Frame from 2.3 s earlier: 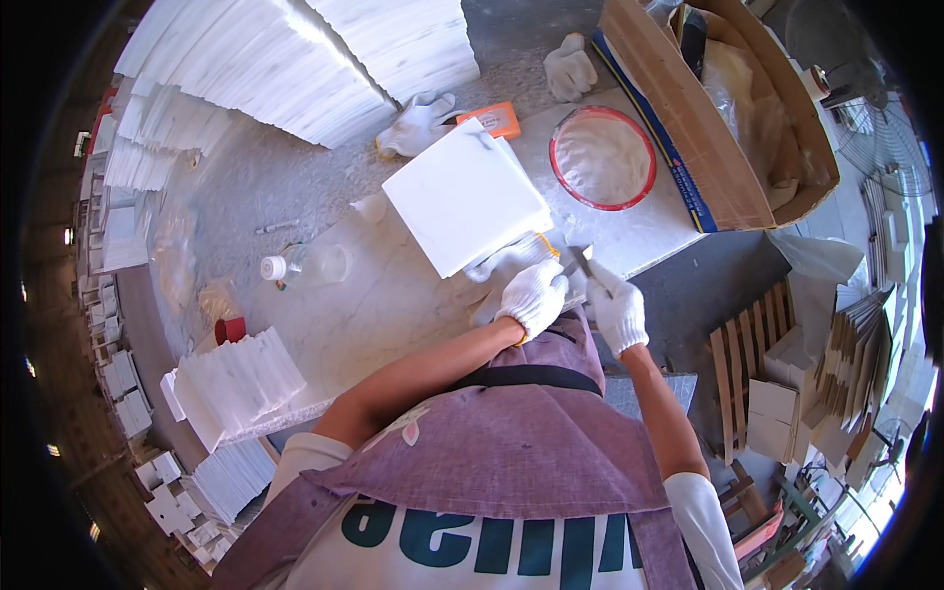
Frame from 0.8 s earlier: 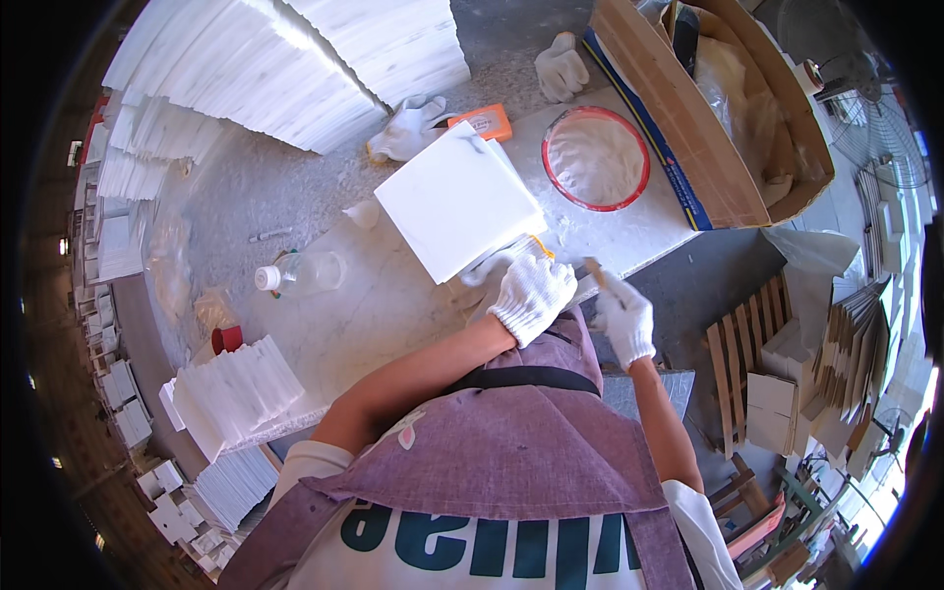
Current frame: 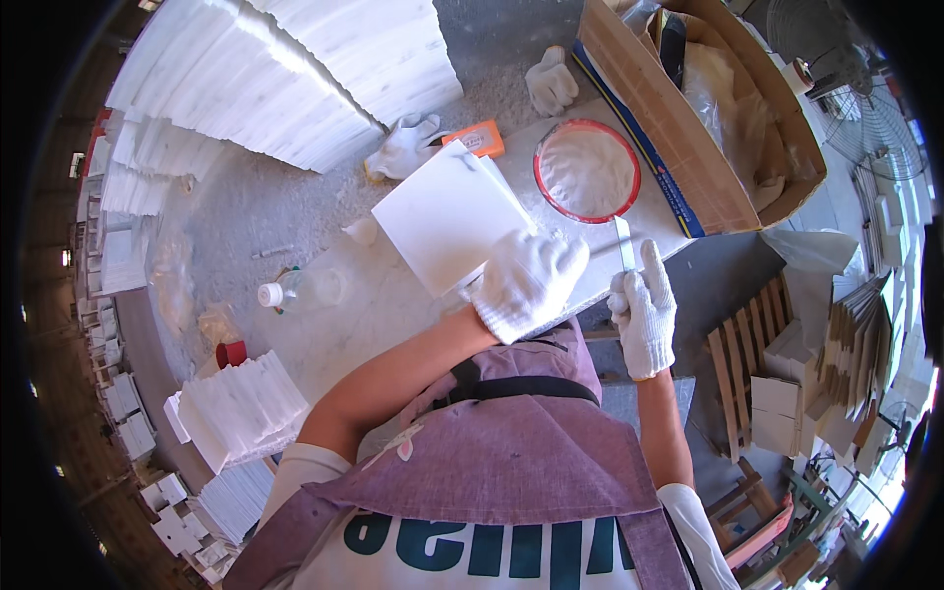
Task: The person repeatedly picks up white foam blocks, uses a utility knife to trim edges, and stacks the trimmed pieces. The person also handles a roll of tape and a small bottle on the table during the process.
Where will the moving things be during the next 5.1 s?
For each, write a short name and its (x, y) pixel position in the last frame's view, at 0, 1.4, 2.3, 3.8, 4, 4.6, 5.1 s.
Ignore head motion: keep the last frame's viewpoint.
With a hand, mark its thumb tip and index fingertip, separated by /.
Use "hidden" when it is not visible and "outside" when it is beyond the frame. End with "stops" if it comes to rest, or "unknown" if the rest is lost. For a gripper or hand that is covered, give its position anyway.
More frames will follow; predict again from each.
flat metal blade: (625, 245) (583, 196) (520, 203) (471, 199) (457, 219) (436, 213) (434, 213)
left hand: (567, 272)/(574, 254) (484, 251)/(475, 207) (456, 330)/(451, 321) (441, 318)/(429, 301) (453, 302)/(439, 276) (458, 302)/(449, 271) (460, 303)/(450, 268)
right hand: (632, 273)/(645, 248) (599, 203)/(594, 199) (548, 211)/(545, 198) (485, 224)/(475, 222) (475, 242)/(466, 236) (466, 232)/(455, 209) (456, 227)/(440, 206)

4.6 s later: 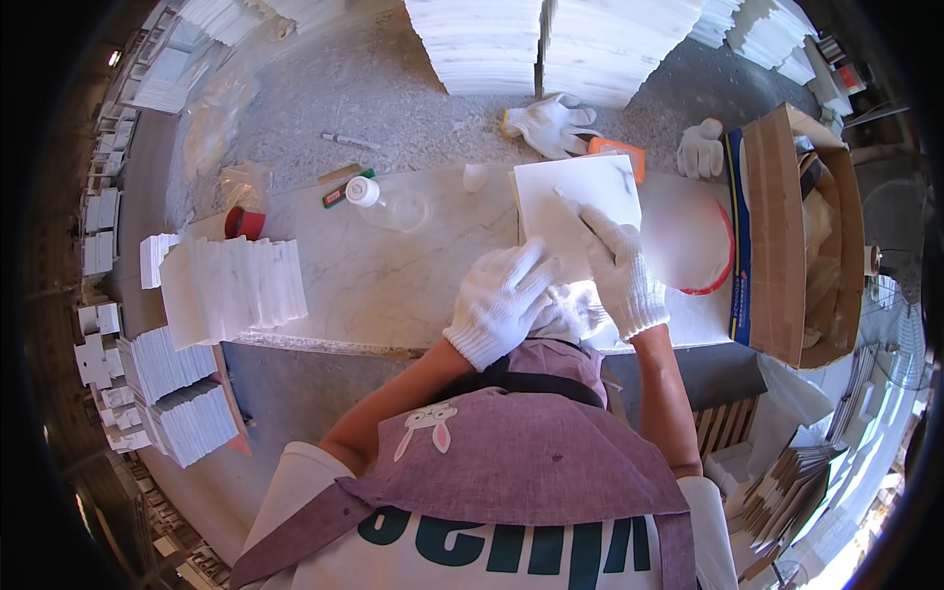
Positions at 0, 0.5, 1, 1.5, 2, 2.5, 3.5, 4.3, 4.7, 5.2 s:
small white glue bottle: (475, 177) (475, 177) (475, 177) (475, 177) (475, 177) (475, 177) (465, 186) (479, 217) (476, 232) (478, 233)
left hand: (544, 296)/(556, 265) (543, 298)/(556, 263) (543, 298)/(557, 263) (542, 298)/(555, 263) (543, 298)/(555, 265) (498, 241)/(478, 214) (477, 195)/(464, 185) (489, 230)/(474, 216) (486, 246)/(473, 232) (487, 248)/(473, 230)
right hand: (591, 240)/(588, 212) (584, 230)/(576, 201) (586, 224)/(573, 195) (588, 234)/(575, 203) (588, 233)/(575, 200) (585, 229)/(572, 197) (585, 238)/(570, 205) (585, 244)/(576, 214) (582, 242)/(572, 210) (582, 235)/(573, 198)

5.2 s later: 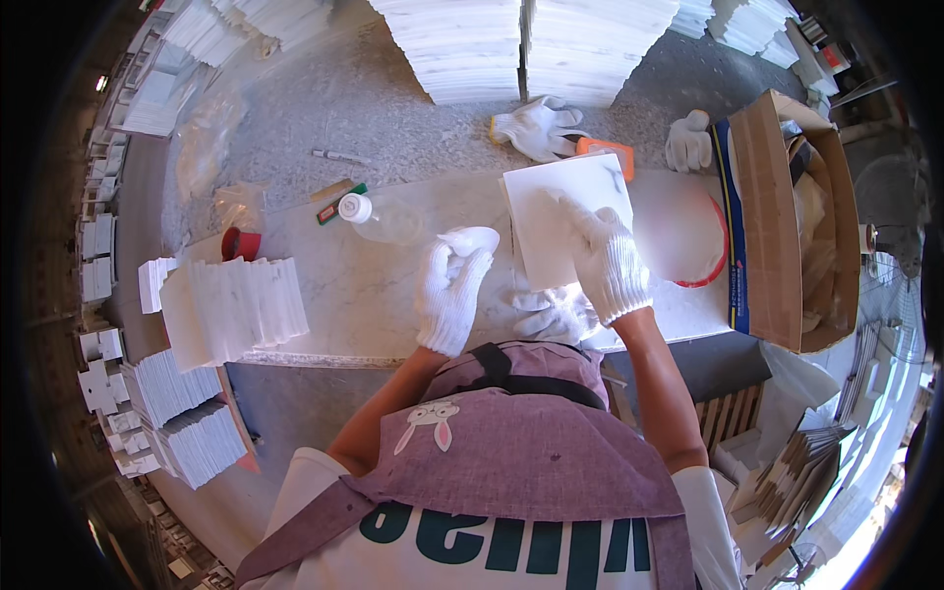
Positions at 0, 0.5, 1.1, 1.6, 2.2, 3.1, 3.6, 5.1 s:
flat metal blade: (561, 202) (559, 197) (572, 251) (550, 205) (573, 245) (572, 237) stops
small white glue bottle: (472, 240) (482, 235) (485, 214) (488, 208) (511, 199) (519, 197) (523, 197) (461, 199)
left hand: (483, 255)/(468, 238) (492, 252)/(477, 233) (487, 229)/(474, 201) (483, 221)/(471, 190) (484, 215)/(488, 179) (484, 207)/(499, 176) (487, 205)/(501, 177) (465, 210)/(447, 187)
right hand: (575, 236)/(564, 200) (576, 234)/(561, 202) (583, 287)/(575, 246) (566, 240)/(553, 209) (581, 284)/(584, 251) (579, 273)/(582, 246) stops

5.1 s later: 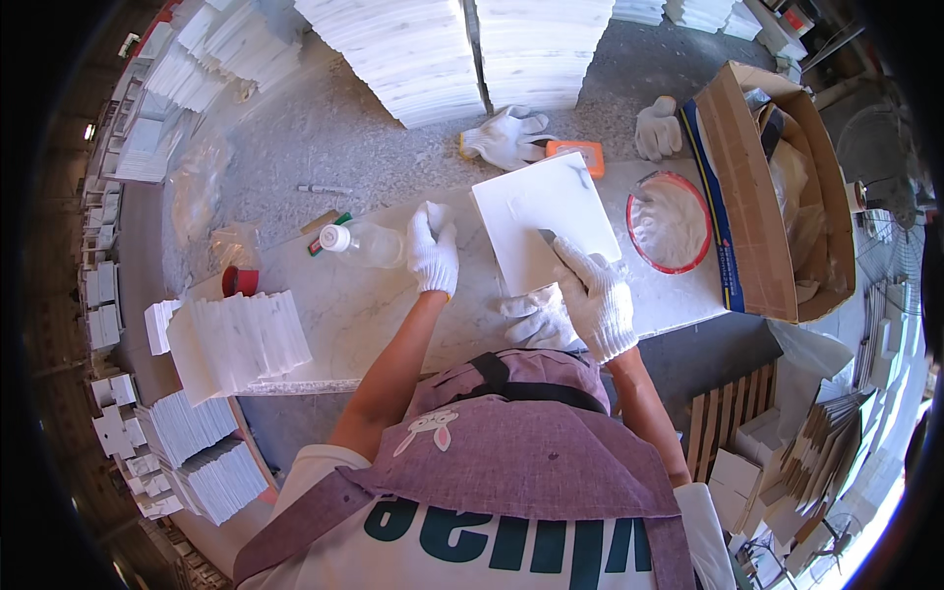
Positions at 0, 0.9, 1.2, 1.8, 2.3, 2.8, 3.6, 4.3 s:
flat metal blade: (549, 237) (551, 238) (550, 238) (552, 238) (583, 260) (619, 273) (611, 231) (532, 194)
left hand: (448, 228)/(428, 207) (452, 211)/(437, 200) (453, 213)/(436, 209) (461, 234)/(427, 213) (523, 246)/(516, 188) (563, 290)/(580, 239) (545, 262)/(550, 210) (541, 310)/(546, 282)
right hand: (562, 271)/(563, 245) (564, 270)/(564, 244) (562, 271)/(563, 246) (563, 270)/(565, 244) (601, 292)/(599, 256) (629, 303)/(613, 281) (625, 267)/(617, 247) (558, 221)/(554, 196)

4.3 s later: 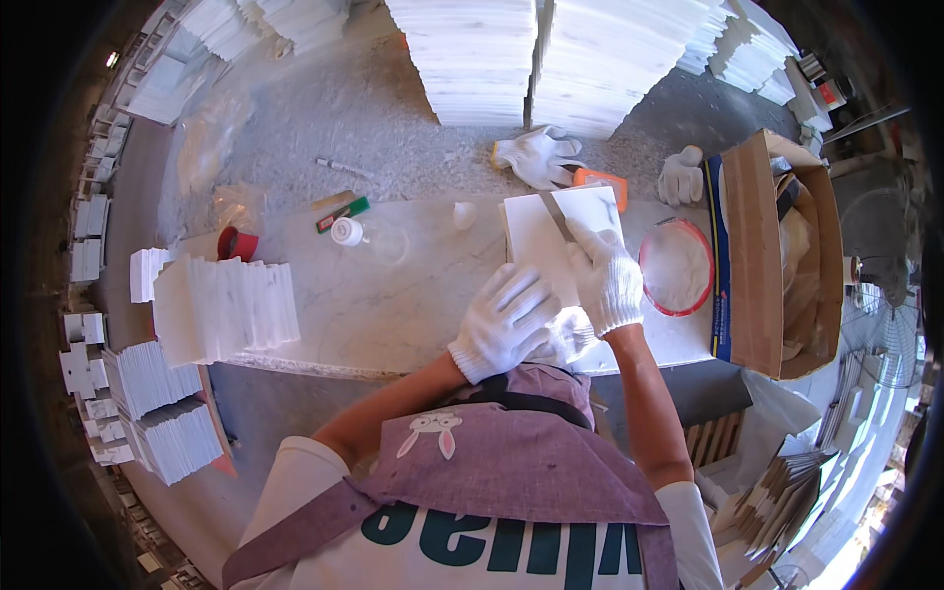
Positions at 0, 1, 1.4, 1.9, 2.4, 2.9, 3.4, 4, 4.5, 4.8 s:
flat metal blade: (558, 217) (540, 202) (541, 203) (538, 199) (536, 213) (521, 229) (525, 238) (530, 205) (525, 220) (519, 230)
right hand: (578, 248)/(577, 223) (570, 235)/(558, 206) (570, 237)/(559, 208) (574, 234)/(553, 198) (568, 232)/(547, 208) (564, 242)/(541, 223) (564, 248)/(542, 230) (566, 216)/(545, 199) (563, 224)/(534, 203) (561, 243)/(539, 225)

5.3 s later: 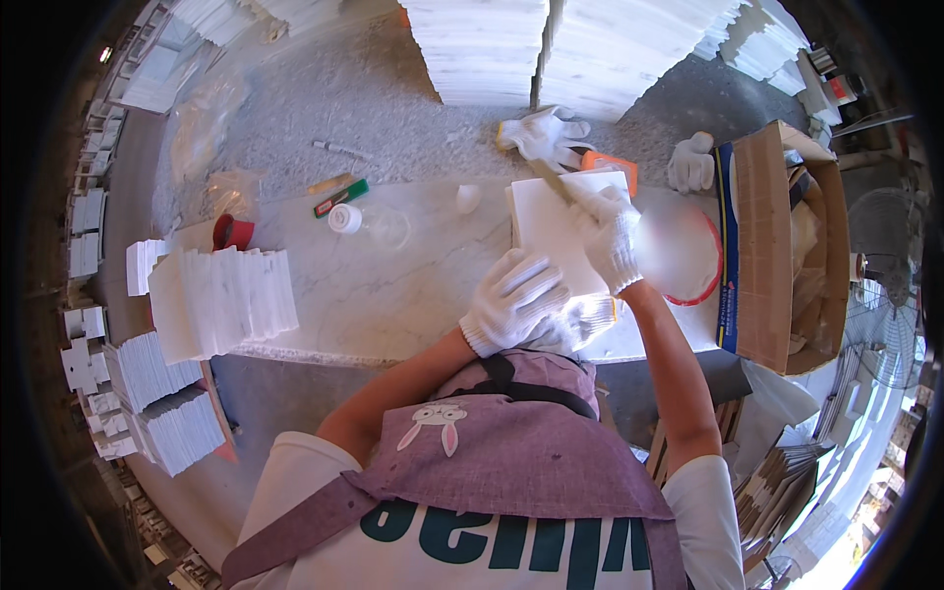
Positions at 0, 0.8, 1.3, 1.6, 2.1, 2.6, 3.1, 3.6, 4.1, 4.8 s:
flat metal blade: (552, 181) (545, 184) (533, 202) (535, 197) (540, 195) (542, 198) (553, 264) (628, 284) (617, 297) (613, 313)
left hand: (549, 307)/(565, 294) (551, 305)/(564, 292) (550, 304)/(565, 292) (552, 306)/(565, 293) (550, 305)/(563, 293) (550, 305)/(564, 293) (533, 311)/(547, 294) (575, 357)/(589, 327) (594, 341)/(596, 327) (579, 341)/(582, 336)
right hand: (580, 220)/(565, 192) (580, 210)/(563, 185) (573, 225)/(552, 199) (571, 222)/(552, 197) (574, 216)/(549, 192) (584, 222)/(565, 198) (589, 289)/(578, 261) (621, 328)/(624, 298) (607, 341)/(610, 316) (650, 220)/(654, 209)

